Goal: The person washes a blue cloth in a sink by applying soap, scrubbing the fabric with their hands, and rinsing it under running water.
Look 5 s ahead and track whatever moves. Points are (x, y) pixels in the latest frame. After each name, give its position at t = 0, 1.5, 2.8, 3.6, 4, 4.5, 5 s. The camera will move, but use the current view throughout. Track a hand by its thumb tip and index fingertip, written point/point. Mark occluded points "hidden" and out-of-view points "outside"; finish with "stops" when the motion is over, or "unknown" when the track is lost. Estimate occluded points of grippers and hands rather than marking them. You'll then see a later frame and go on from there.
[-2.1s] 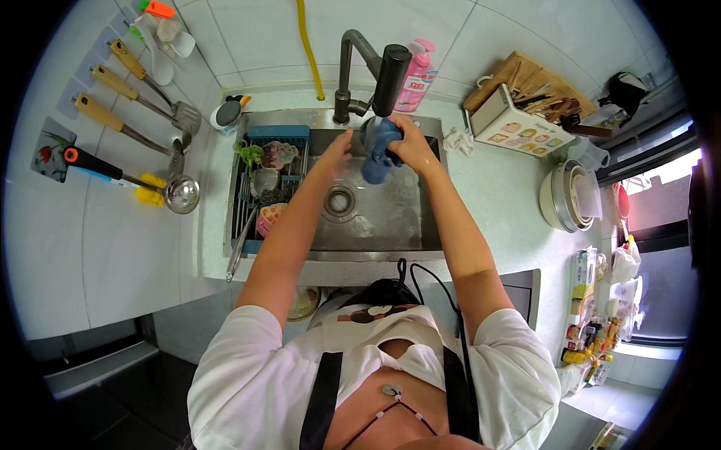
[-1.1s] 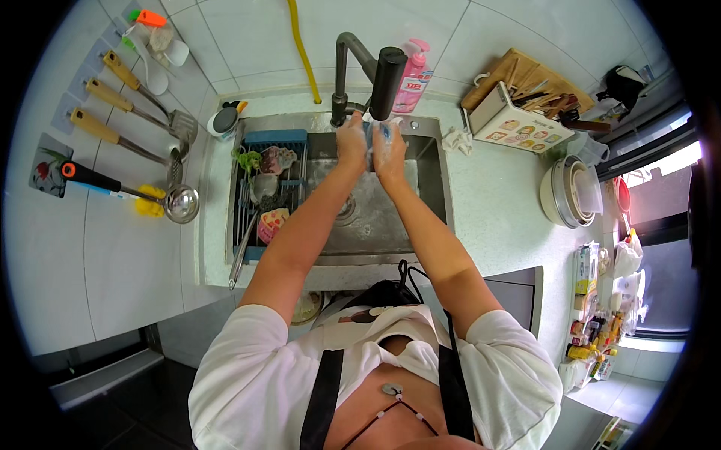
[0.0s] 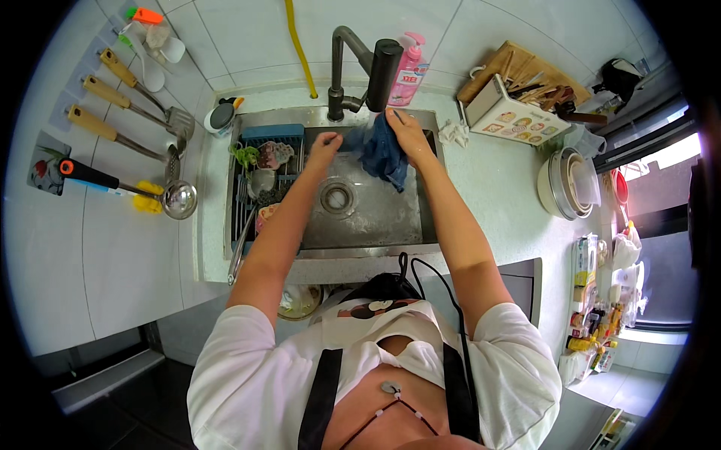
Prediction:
blue cloth: (382, 152) (371, 136) (368, 144) (345, 143) (373, 145) (356, 141) (359, 135)
left hand: (339, 134)/(336, 134) (340, 116)/(360, 116) (343, 139)/(337, 127) (318, 101)/(325, 107) (325, 166)/(331, 139) (332, 139)/(330, 122) (324, 137)/(326, 125)
right hand: (391, 110)/(381, 117) (384, 123)/(390, 108) (414, 106)/(395, 116) (396, 123)/(395, 110) (397, 103)/(390, 94) (390, 125)/(389, 121) (402, 101)/(385, 102)

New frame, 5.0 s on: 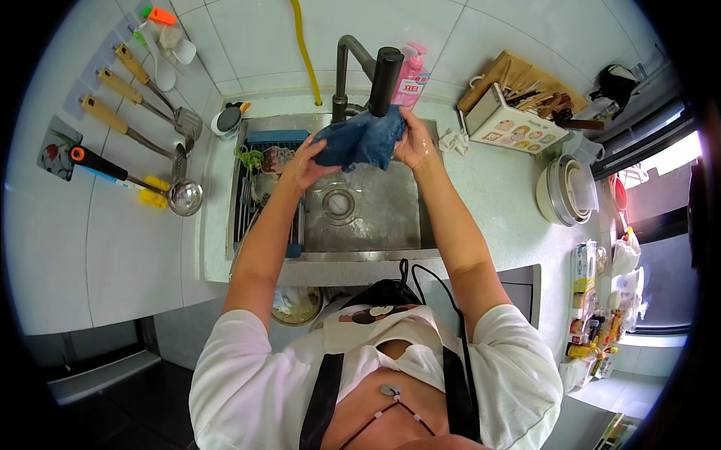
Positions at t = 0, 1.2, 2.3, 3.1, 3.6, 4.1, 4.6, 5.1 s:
blue cloth: (360, 141) (355, 149) (377, 134) (356, 152) (363, 149) (379, 161) (370, 140) (375, 134)
left hand: (327, 142)/(329, 131) (325, 125)/(329, 135) (358, 118)/(369, 123) (336, 114)/(336, 113) (354, 111)/(358, 110) (350, 140)/(348, 139) (340, 124)/(364, 126) (359, 117)/(368, 122)
right hand: (403, 108)/(386, 109) (384, 123)/(379, 122) (368, 126)/(376, 129) (371, 170)/(377, 150) (359, 162)/(362, 151) (382, 157)/(385, 140) (384, 134)/(391, 126) (367, 130)/(378, 130)

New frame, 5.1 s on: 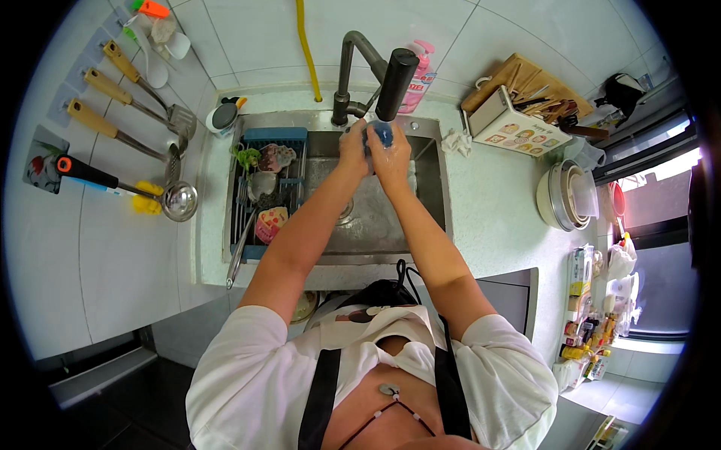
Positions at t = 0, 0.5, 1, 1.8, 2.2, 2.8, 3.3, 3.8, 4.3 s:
blue cloth: (379, 135) (368, 147) (371, 146) (366, 153) (364, 152) (374, 147) (380, 158) (378, 164) (366, 158)
left hand: (361, 116)/(370, 121) (350, 121)/(363, 128) (345, 125)/(346, 121) (342, 113)/(343, 114) (350, 113)/(354, 116) (342, 112)/(342, 119) (347, 142)/(346, 136) (350, 144)/(350, 148) (383, 130)/(382, 130)
right hand: (371, 131)/(381, 132) (386, 121)/(385, 126) (381, 139)/(383, 140) (392, 145)/(387, 149) (399, 137)/(395, 137) (402, 130)/(400, 131) (401, 117)/(392, 119) (415, 128)/(408, 131) (370, 184)/(374, 151)

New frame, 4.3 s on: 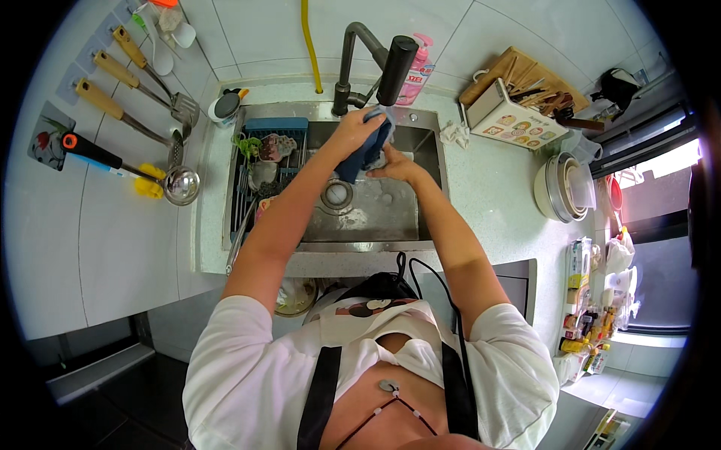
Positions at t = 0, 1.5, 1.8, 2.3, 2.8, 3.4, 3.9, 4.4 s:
blue cloth: (366, 146) (367, 141) (366, 130) (373, 140) (372, 144) (353, 137) (361, 139) (375, 136)
left hand: (383, 118)/(383, 118) (360, 109)/(375, 117) (356, 113)/(366, 120) (359, 130)/(355, 132) (349, 125)/(348, 123) (346, 111)/(359, 116) (334, 107)/(353, 121) (350, 121)/(369, 123)
right hand: (370, 174)/(374, 142) (360, 145)/(370, 128) (363, 129)/(370, 123) (386, 113)/(386, 114) (379, 146)/(388, 127) (363, 166)/(364, 135) (384, 149)/(383, 138) (390, 125)/(393, 107)

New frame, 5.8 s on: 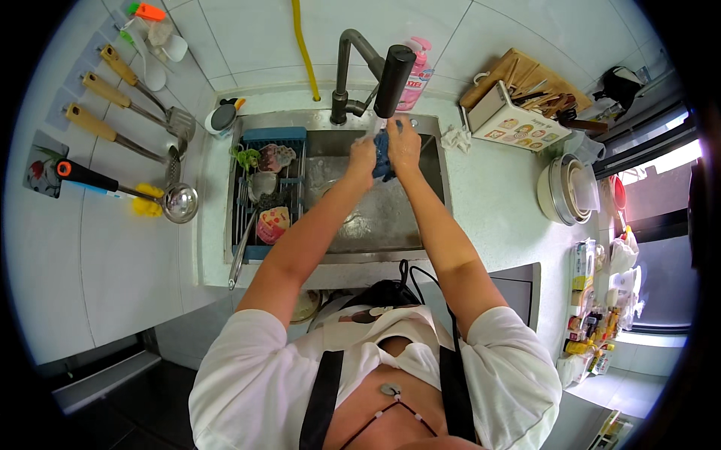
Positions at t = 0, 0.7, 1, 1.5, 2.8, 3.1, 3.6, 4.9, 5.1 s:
blue cloth: (382, 155) (373, 144) (369, 158) (377, 150) (371, 144) (383, 164) (384, 142) (379, 146) (376, 146)
left hand: (370, 128)/(380, 136) (336, 127)/(341, 126) (339, 141)/(351, 144) (355, 131)/(365, 134) (368, 118)/(370, 124) (386, 181)/(386, 171) (340, 134)/(355, 137) (347, 129)/(346, 132) (341, 114)/(341, 123)
right hand: (389, 119)/(393, 124) (401, 148)/(396, 133) (389, 159)/(378, 145) (393, 142)/(391, 128) (390, 138)/(383, 157) (377, 149)/(374, 151) (390, 129)/(386, 121) (407, 122)/(401, 124) (403, 132)/(399, 135)

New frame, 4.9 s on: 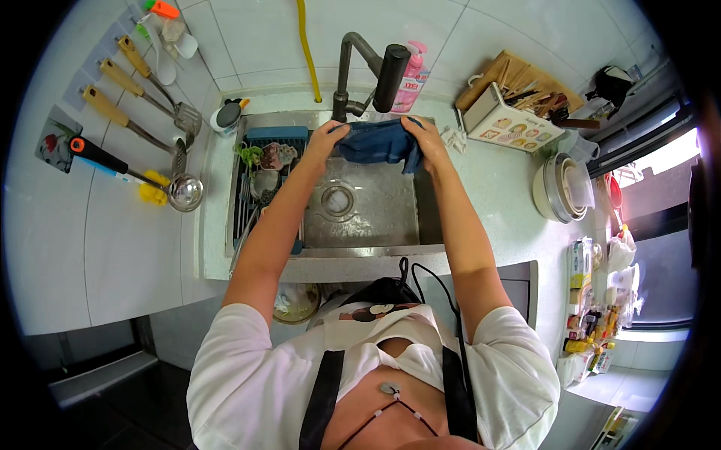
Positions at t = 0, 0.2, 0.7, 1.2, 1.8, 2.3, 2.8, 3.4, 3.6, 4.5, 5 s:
blue cloth: (377, 143) (374, 143) (363, 143) (360, 152) (374, 139) (374, 138) (372, 147) (372, 151) (362, 147) (367, 138) (378, 138)
left hand: (347, 127)/(345, 130) (342, 112)/(341, 122) (368, 100)/(373, 110) (368, 98)/(374, 108) (357, 131)/(366, 136) (365, 114)/(377, 121) (361, 123)/(365, 133) (355, 116)/(357, 122) (361, 115)/(361, 125) (343, 131)/(363, 129) (363, 115)/(374, 117)
right hand: (404, 119)/(398, 122) (400, 130)/(396, 133) (395, 152)/(394, 141) (363, 167)/(369, 131) (390, 126)/(388, 112) (373, 145)/(377, 126) (382, 126)/(383, 124) (383, 149)/(382, 142) (371, 171)/(376, 139) (385, 130)/(389, 111) (376, 130)/(382, 123)

